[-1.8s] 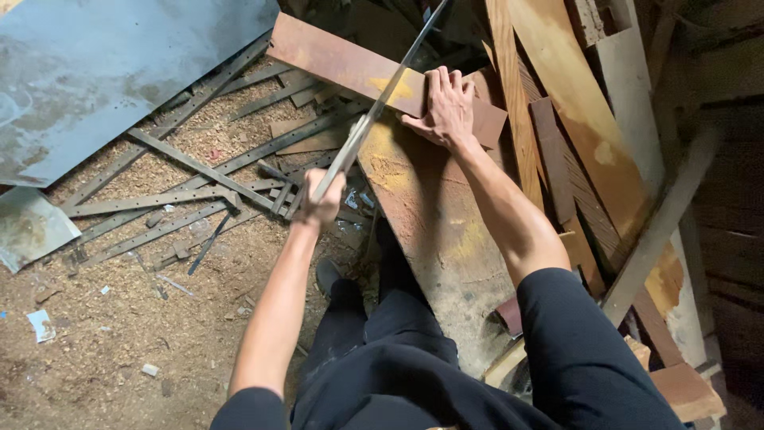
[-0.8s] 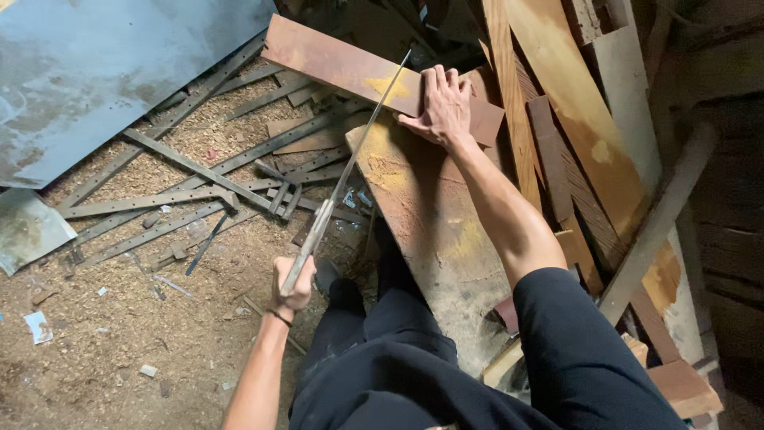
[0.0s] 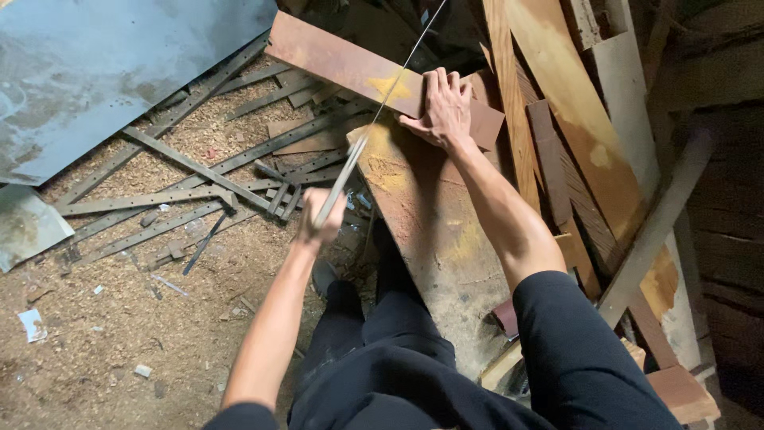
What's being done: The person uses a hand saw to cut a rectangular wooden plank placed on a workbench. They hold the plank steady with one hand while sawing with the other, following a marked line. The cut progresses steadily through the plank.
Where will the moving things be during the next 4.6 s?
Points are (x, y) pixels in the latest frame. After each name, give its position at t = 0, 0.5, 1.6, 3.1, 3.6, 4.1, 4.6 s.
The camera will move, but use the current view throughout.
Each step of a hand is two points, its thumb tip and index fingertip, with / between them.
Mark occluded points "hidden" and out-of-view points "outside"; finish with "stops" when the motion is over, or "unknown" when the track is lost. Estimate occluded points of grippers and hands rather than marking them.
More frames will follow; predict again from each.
hand saw: (366, 131) (355, 164) (340, 186) (366, 131) (361, 146) (347, 184) (341, 184)
left hand: (341, 194)/(334, 218) (332, 226)/(327, 247) (307, 261)/(303, 281) (339, 197)/(333, 218) (335, 211)/(328, 231) (315, 257)/(312, 274) (311, 257)/(310, 273)

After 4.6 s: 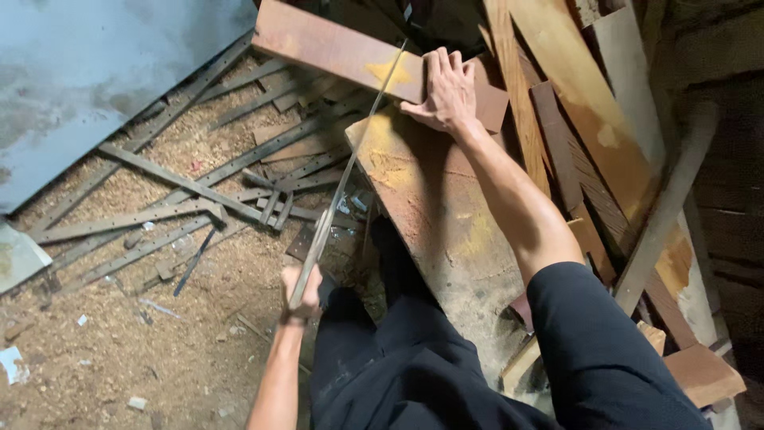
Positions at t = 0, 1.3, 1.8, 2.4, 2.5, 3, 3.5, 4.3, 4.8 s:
hand saw: (344, 182) (344, 180) (332, 194) (333, 186) (336, 191) (348, 153) (377, 82) (353, 138) (381, 81)
left hand: (317, 264)/(317, 282) (302, 266)/(300, 285) (301, 278)/(301, 298) (304, 272)/(305, 291) (303, 276)/(304, 296) (316, 244)/(320, 267) (345, 155)/(346, 182) (318, 226)/(322, 245) (361, 156)/(356, 178)

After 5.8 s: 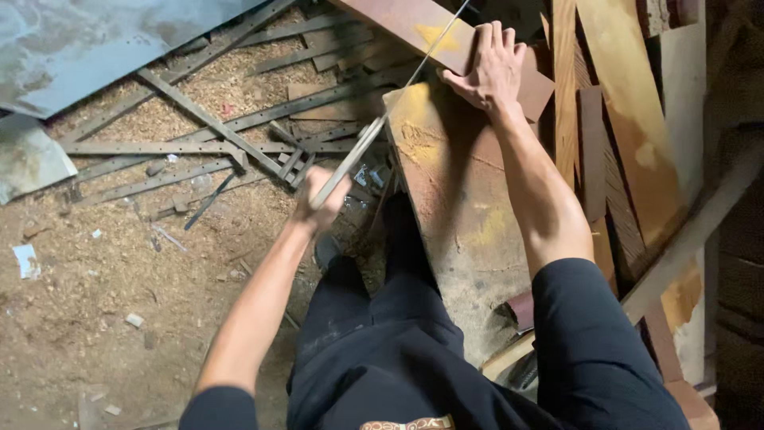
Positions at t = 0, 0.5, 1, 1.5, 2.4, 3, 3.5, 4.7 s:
hand saw: (389, 110) (379, 119) (409, 84) (433, 44) (391, 112) (393, 103) (429, 45) (455, 57)
reddish-brown wooden plank: (432, 33) (438, 26) (440, 29) (440, 20) (435, 26) (440, 19) (441, 20) (440, 63)
left hand: (345, 177)/(336, 198) (330, 200)/(325, 223) (364, 155)/(356, 179) (394, 107)/(385, 129) (345, 191)/(343, 217) (349, 182)/(344, 208) (385, 115)/(377, 141) (418, 128)/(406, 150)
right hand: (444, 72)/(485, 28) (449, 71)/(492, 23) (447, 74)/(489, 27) (446, 73)/(491, 29) (444, 72)/(489, 28) (444, 66)/(491, 24) (444, 66)/(491, 20) (448, 105)/(489, 56)

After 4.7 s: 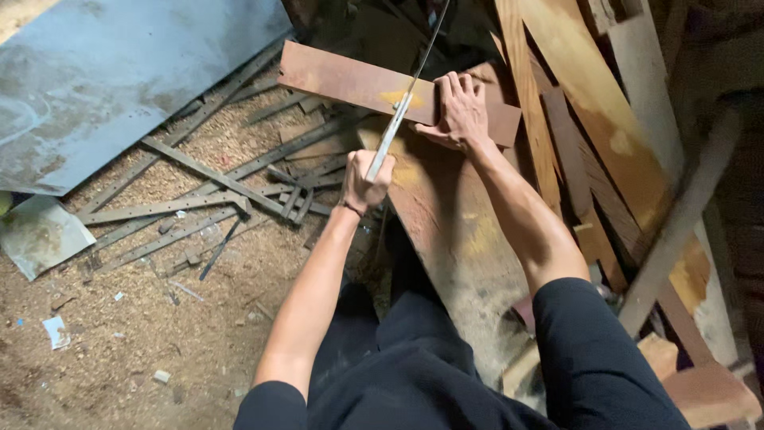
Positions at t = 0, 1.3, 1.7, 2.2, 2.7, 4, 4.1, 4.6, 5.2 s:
hand saw: (411, 90) (432, 185) (433, 188) (420, 195) (398, 248) (396, 223) (405, 189) (406, 193) (412, 187)
reddish-brown wooden plank: (400, 96) (426, 183) (429, 183) (418, 178) (423, 175) stops
left hand: (389, 157)/(382, 178) (422, 253)/(428, 252) (398, 171)/(398, 150) (390, 185)/(395, 145) (399, 184)/(396, 142) (391, 184)/(394, 140) stops
right hand: (417, 131)/(445, 82) (407, 257)/(425, 240) (408, 241)/(398, 256) (403, 247)/(395, 258) (374, 330)/(367, 343) (362, 302)/(357, 316) (375, 255)/(365, 270) (376, 260)/(366, 267) (385, 251)/(371, 260)

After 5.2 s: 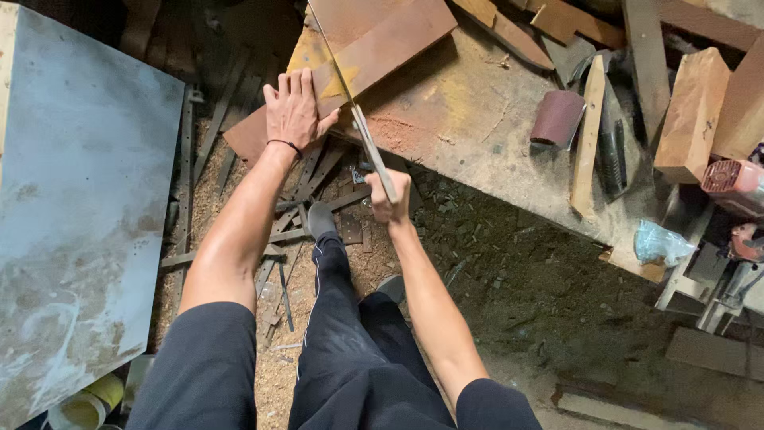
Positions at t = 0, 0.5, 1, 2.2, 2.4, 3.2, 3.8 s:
hand saw: (351, 98) (354, 111) (362, 136) (355, 107) (371, 142) (368, 140) (359, 123)
right hand: (376, 172)/(373, 189) (377, 191)/(377, 202) (384, 219)/(387, 232) (378, 185)/(377, 204) (397, 221)/(400, 237) (393, 221)/(390, 229) (381, 201)/(380, 209)

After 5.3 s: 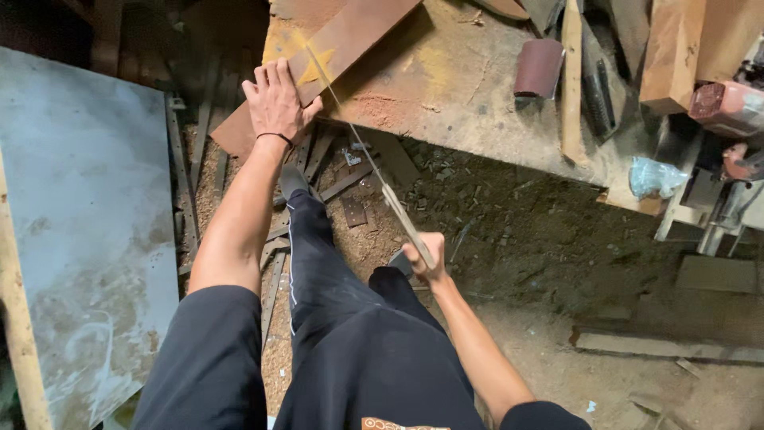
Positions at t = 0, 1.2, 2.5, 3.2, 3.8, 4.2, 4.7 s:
hand saw: (372, 165) (344, 112) (343, 108) (380, 172) (373, 159) (358, 132) (352, 119)
right hand: (411, 240)/(415, 250) (378, 172)/(384, 193) (383, 177)/(388, 196) (420, 240)/(428, 255) (411, 225)/(421, 240) (401, 208)/(405, 217) (390, 187)/(398, 205)

